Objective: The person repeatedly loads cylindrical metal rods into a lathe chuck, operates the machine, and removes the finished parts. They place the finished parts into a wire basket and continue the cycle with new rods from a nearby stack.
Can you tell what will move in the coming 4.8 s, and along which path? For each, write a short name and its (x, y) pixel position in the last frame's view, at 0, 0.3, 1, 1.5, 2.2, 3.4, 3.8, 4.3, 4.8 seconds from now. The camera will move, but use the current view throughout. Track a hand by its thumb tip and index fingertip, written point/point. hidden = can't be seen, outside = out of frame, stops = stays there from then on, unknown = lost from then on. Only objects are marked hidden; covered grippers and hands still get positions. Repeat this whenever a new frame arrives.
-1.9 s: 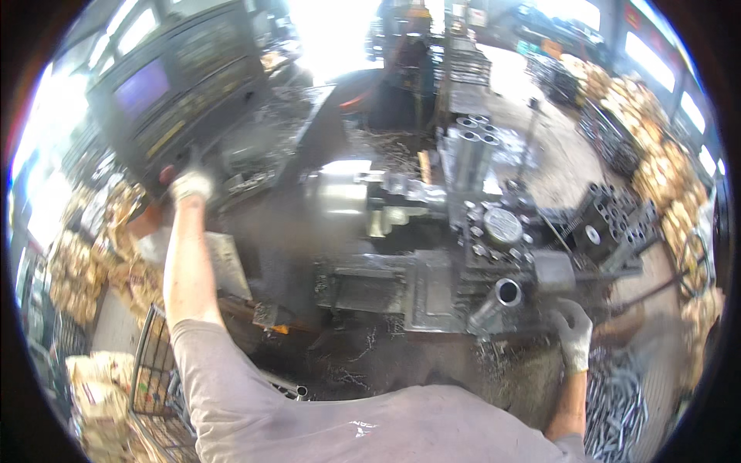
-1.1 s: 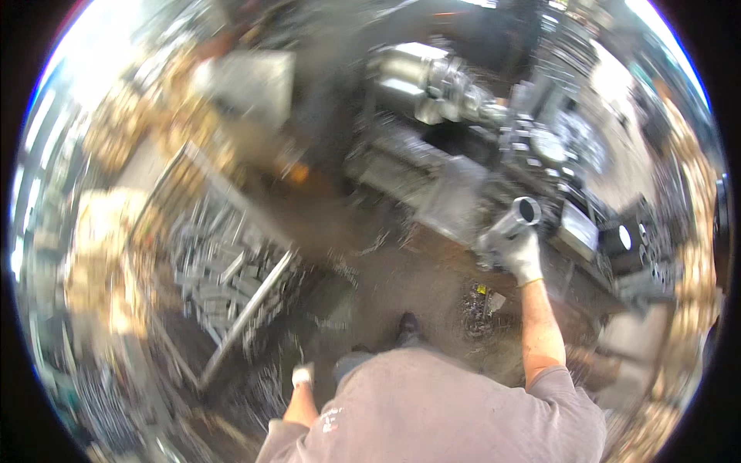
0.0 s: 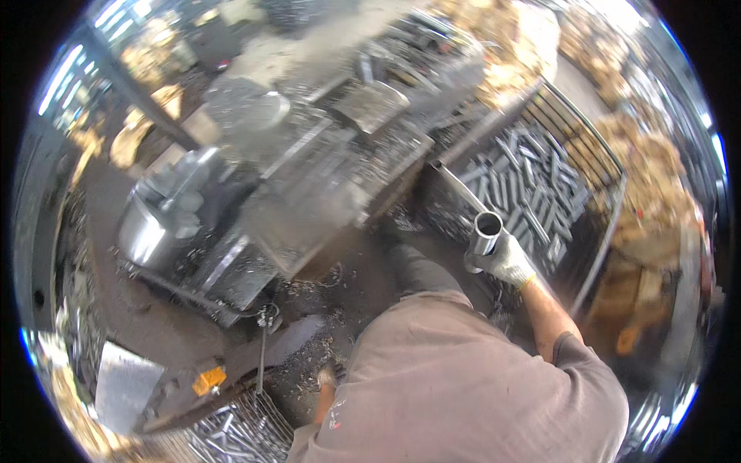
flared steel tube: (483, 241) (348, 202) (332, 176) (332, 176) (332, 176) (332, 176) (332, 176) (324, 192) (255, 295)
flared steel tube: (206, 160) (206, 160) (206, 160) (206, 160) (206, 160) (292, 241) (375, 213) hidden hidden
steel split sleeve half: hidden hidden hidden hidden hidden (300, 270) (273, 301) (291, 291) (259, 301)
steel split sleeve half: hidden hidden hidden hidden hidden (301, 228) (275, 229) (275, 229) (253, 233)
left hand: (326, 354)/(334, 357) (262, 414)/(269, 422) (252, 374)/(258, 369) (274, 365)/(275, 364) (175, 242)/(134, 232) (268, 263)/(279, 253) (238, 282)/(262, 261) (256, 272)/(280, 264) (215, 279)/(232, 265)
right hand: (468, 258)/(476, 244) (337, 219)/(334, 194) (230, 159)/(232, 161) (279, 90)/(282, 88) (235, 159)/(237, 161) (341, 271)/(323, 234) (374, 242)/(372, 211) (331, 217)/(334, 201) (267, 240)/(267, 226)

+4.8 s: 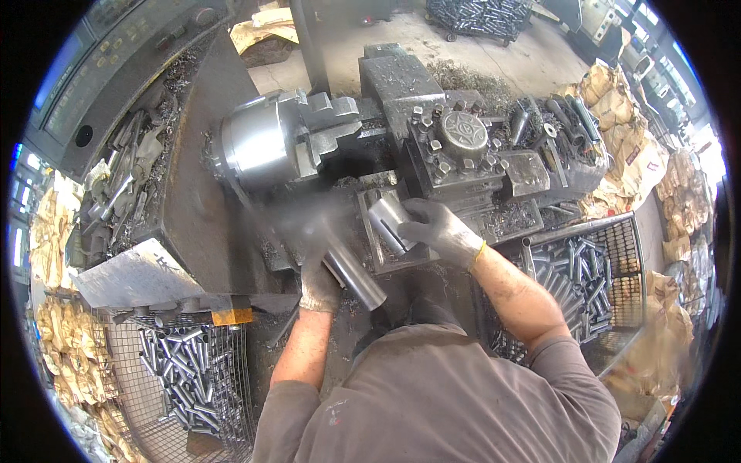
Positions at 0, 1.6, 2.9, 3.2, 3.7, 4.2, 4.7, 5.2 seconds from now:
flared steel tube: (350, 271) (368, 113) hidden hidden hidden hidden hidden hidden
flared steel tube: hidden hidden hidden hidden hidden hidden (226, 395) (211, 439)
steel split sleeve half: (335, 271) (345, 126) hidden hidden hidden hidden hidden hidden
left hand: (313, 231)/(333, 227) (230, 336)/(228, 334) outside (570, 441)/(569, 433) (487, 462)/(489, 461) outside (220, 435)/(222, 435) (213, 437)/(218, 431)
right hand: (397, 234)/(394, 217) (420, 109)/(411, 87) (359, 376)/(352, 372) (350, 443)/(345, 439) (337, 458)/(332, 454) (224, 437)/(228, 435) (235, 397)/(234, 395) (221, 376)/(217, 371)

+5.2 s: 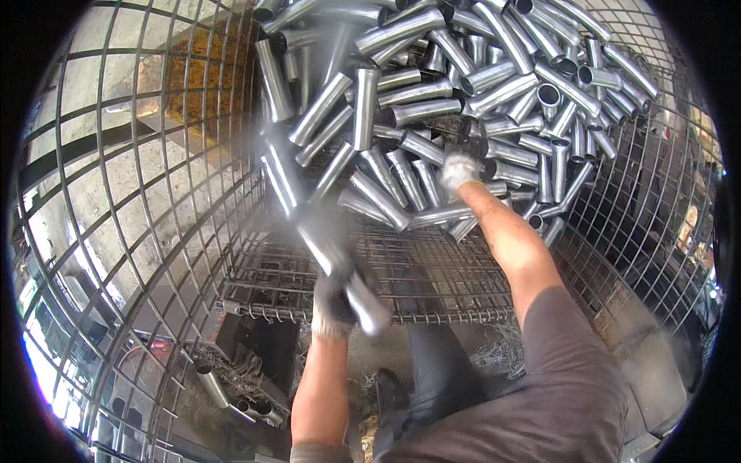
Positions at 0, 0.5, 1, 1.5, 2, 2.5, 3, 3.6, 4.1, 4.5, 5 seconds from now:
flared steel tube: (344, 278) (347, 408) (403, 436) outside outside outside stops
flared steel tube: (428, 152) (426, 224) outside outside outside outside stops
left hand: (345, 266)/(356, 251) (365, 408)/(344, 402) (409, 431)/(401, 430) outside outside outside outside outside outside outside outside
right hand: (445, 162)/(452, 149) (429, 241)/(434, 225) outside outside outside outside outside outside outside outside outside

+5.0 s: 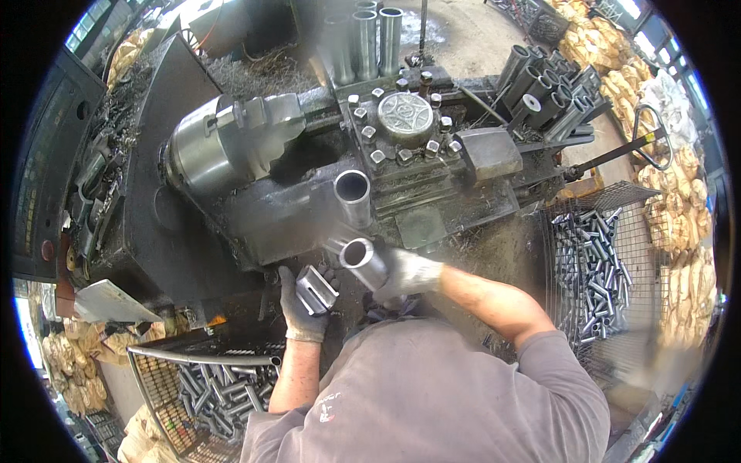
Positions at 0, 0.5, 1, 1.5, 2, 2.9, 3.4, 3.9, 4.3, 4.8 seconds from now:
flared steel tube: (354, 199) (323, 203) (286, 265) (282, 199) (322, 107) (307, 111) (314, 113) (304, 111) (311, 105) (311, 105)
flared steel tube: (366, 265) (433, 212) stops
steel split sleeve half: (316, 289) (298, 282) (279, 275) (316, 238) (300, 121) hidden hidden hidden hidden hidden
steel split sleeve half: (339, 242) (339, 242) (327, 238) (331, 202) hidden hidden hidden hidden hidden hidden
left hand: (278, 271)/(311, 266) (323, 199)/(298, 182) (234, 259)/(272, 233) (284, 206)/(309, 194) (286, 246)/(286, 239) (219, 338)/(222, 336) (226, 350)/(234, 344) (208, 337)/(221, 341) (202, 344)/(195, 349) (73, 212)/(53, 208)
right hand: (382, 296)/(375, 269) (430, 274)/(427, 256) (327, 241)/(331, 225) (335, 259)/(313, 181) (350, 118)/(341, 101) (335, 131)/(330, 119) (337, 131)/(321, 119) (311, 127)/(317, 121) (343, 76)/(347, 55) (514, 189)/(514, 177)

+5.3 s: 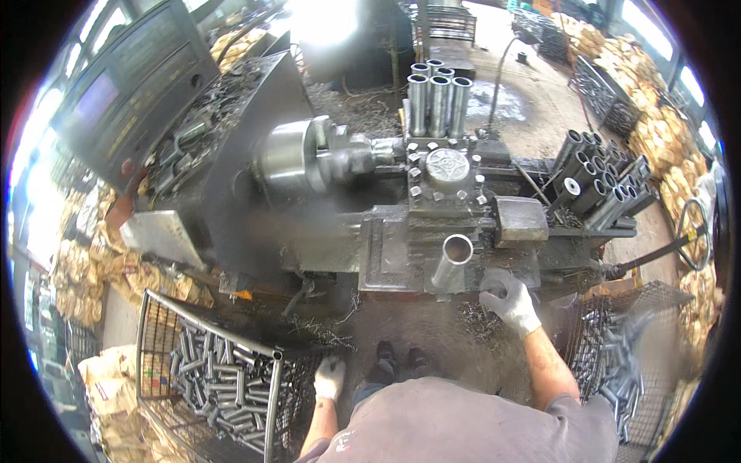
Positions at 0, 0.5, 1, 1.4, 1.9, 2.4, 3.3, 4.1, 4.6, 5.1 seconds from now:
flared steel tube: (452, 262) (327, 353) outside outside outside stops
left hand: (341, 363)/(336, 360) (366, 460)/(364, 457) outside outside outside unknown
right hand: (482, 294)/(490, 268) (332, 354)/(327, 328) outside outside unknown

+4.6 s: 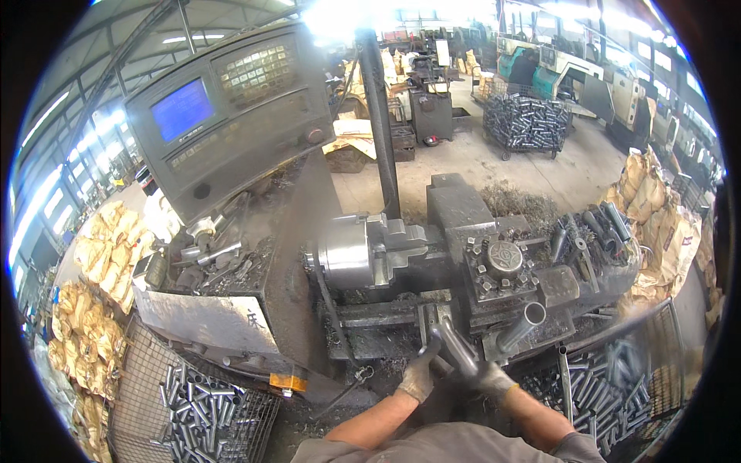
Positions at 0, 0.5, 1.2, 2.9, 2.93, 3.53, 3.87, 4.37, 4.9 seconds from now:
flared steel tube: (521, 328) (521, 328) (402, 363) (435, 240) (432, 241) (432, 241) (432, 241) hidden hidden
steel split sleeve half: (440, 363) (421, 370) (390, 370) (416, 250) (412, 251) (412, 251) hidden hidden hidden
steel split sleeve half: (471, 322) (456, 351) (450, 341) hidden hidden hidden hidden hidden hidden
left hand: (434, 344)/(442, 342) (411, 348)/(425, 349) (382, 335)/(403, 341) (276, 396)/(285, 398) (275, 398)/(285, 399) (294, 188)/(273, 158) (321, 183)/(290, 160) outside outside
right hand: (460, 383)/(470, 374) (566, 367)/(581, 350) (447, 355)/(450, 334) (445, 248)/(436, 228) (445, 246)/(438, 224) (488, 364)/(486, 351) (493, 380)/(489, 367) (419, 422)/(408, 413) outside

